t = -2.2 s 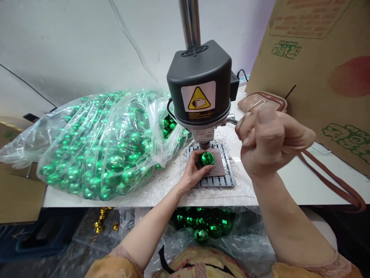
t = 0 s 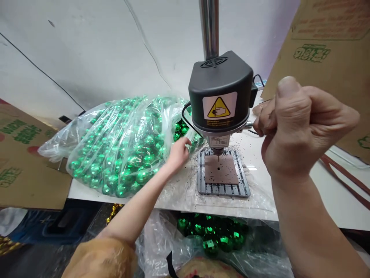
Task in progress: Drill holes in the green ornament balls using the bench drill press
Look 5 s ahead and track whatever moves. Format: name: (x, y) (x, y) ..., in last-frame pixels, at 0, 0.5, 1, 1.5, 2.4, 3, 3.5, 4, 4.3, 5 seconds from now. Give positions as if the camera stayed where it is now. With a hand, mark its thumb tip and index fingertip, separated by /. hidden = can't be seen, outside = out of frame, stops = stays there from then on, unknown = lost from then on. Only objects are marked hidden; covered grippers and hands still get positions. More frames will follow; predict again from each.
metal drill press feed lever: (250, 126) (252, 122) (254, 123) (255, 125) (259, 124) (258, 125) (253, 127) (253, 130) (253, 133) (253, 129)
green faceted ornament ball: hidden hidden (182, 131) (205, 161) (217, 164) (219, 164) (219, 164) (219, 165) (219, 165) (207, 233)
right hand: (278, 86)/(271, 129) (281, 86)/(273, 133) (283, 87)/(272, 132) (284, 84)/(276, 131) (281, 83)/(272, 131) (282, 99)/(273, 143) (275, 127)/(276, 159) (269, 142)/(288, 168) (262, 152)/(272, 172) (282, 85)/(284, 132)

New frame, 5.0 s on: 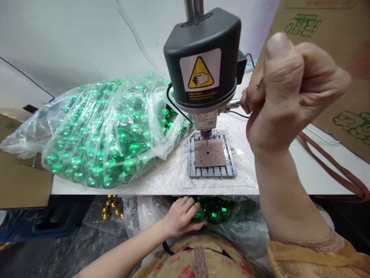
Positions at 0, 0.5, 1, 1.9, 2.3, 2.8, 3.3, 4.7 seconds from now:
metal drill press feed lever: (238, 103) (235, 100) (237, 99) (240, 99) (243, 97) (242, 99) (242, 100) (238, 112)
green faceted ornament ball: hidden hidden (167, 115) (198, 146) (202, 145) (208, 149) stops
left hand: (202, 219)/(201, 204) (173, 137)/(178, 132) (175, 120)/(173, 114) (202, 148)/(199, 137) (207, 149)/(202, 139) (215, 156)/(208, 141) stops
right hand: (271, 41)/(270, 104) (272, 47)/(261, 103) (274, 50)/(262, 110) (276, 50)/(261, 109) (278, 48)/(261, 109) (278, 49)/(262, 109) (272, 78)/(261, 127) (248, 131)/(257, 152)

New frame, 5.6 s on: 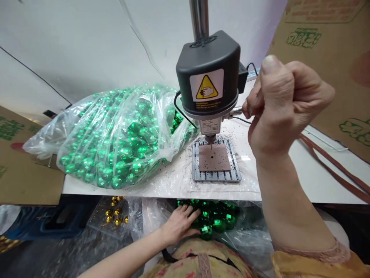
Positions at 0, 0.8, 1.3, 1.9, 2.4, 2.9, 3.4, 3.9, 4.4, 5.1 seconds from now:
green faceted ornament ball: hidden hidden (180, 133) (198, 147) (208, 149) (211, 153) stops
right hand: (269, 60)/(264, 108) (266, 65)/(264, 114) (267, 65)/(263, 113) (266, 63)/(266, 113) (269, 60)/(270, 112) (273, 63)/(271, 113) (267, 72)/(264, 118) (265, 102)/(272, 138) (255, 119)/(271, 146) (263, 85)/(261, 126)

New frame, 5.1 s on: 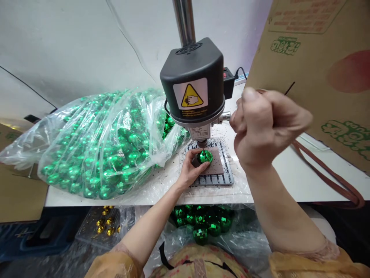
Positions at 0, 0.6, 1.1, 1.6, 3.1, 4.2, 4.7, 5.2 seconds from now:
green faceted ornament ball: hidden hidden hidden (177, 139) (203, 154) (205, 158) stops
left hand: (210, 161)/(202, 152) (193, 243)/(197, 228) (171, 125)/(172, 124) (176, 129)/(179, 131) (207, 160)/(203, 147) (211, 164)/(204, 151) stops
right hand: (247, 95)/(248, 134) (251, 75)/(252, 119) (249, 80)/(252, 124) (250, 81)/(255, 125) (251, 82)/(249, 125) (242, 64)/(247, 111) (245, 66)/(249, 113) (248, 110)/(252, 145)

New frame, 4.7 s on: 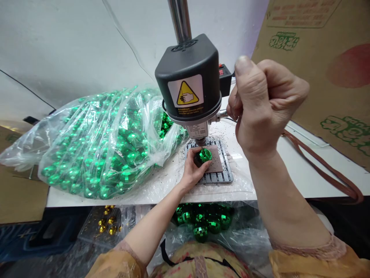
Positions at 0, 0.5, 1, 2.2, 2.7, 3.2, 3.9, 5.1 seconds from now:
left hand: (211, 161)/(201, 150) (212, 161)/(201, 150) (212, 161)/(202, 150) (196, 242)/(196, 224) (163, 143)/(168, 136) (171, 138)/(172, 132) (190, 151)/(186, 142) (186, 146)/(186, 144)
right hand: (239, 60)/(245, 109) (243, 106)/(249, 142) (239, 126)/(254, 150) (244, 56)/(242, 105) (244, 57)/(240, 105) (246, 55)/(241, 106) (248, 53)/(239, 106) (247, 55)/(245, 108)

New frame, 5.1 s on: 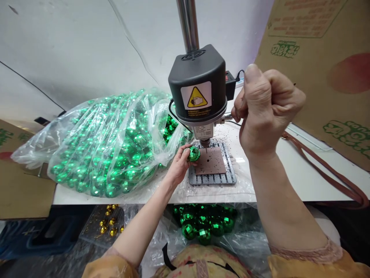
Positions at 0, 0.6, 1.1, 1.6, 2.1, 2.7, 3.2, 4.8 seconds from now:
green faceted ornament ball: (194, 154) (203, 154) (207, 157) (207, 157) (208, 157) (209, 158) (208, 157) hidden
left hand: (191, 147)/(191, 145) (207, 159)/(200, 148) (212, 163)/(206, 150) (214, 163)/(206, 150) (214, 163)/(206, 151) (214, 164)/(205, 151) (215, 162)/(206, 151) (171, 137)/(172, 130)
right hand: (251, 65)/(248, 110) (252, 71)/(250, 112) (249, 68)/(254, 111) (248, 84)/(251, 124) (251, 112)/(258, 142) (242, 131)/(259, 151) (248, 115)/(253, 145) (249, 83)/(254, 122)

